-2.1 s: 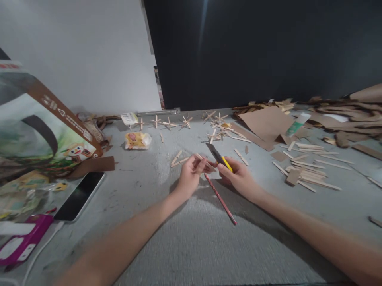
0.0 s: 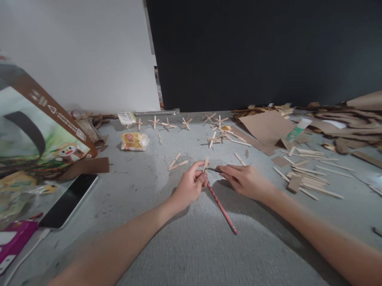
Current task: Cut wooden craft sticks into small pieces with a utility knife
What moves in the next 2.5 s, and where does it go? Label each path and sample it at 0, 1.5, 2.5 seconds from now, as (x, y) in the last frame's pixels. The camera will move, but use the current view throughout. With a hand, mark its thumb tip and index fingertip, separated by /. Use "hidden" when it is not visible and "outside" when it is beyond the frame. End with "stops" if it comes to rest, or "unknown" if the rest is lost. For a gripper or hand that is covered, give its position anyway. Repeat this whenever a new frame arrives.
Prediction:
yellow utility knife: (221, 171) (221, 169) (212, 186)
wooden craft stick: (206, 165) (198, 177) (198, 187)
left hand: (211, 172)/(210, 166) (198, 178)/(197, 175) (203, 196)/(203, 182)
right hand: (222, 174)/(215, 173) (222, 173)/(221, 173) (214, 186)/(219, 188)

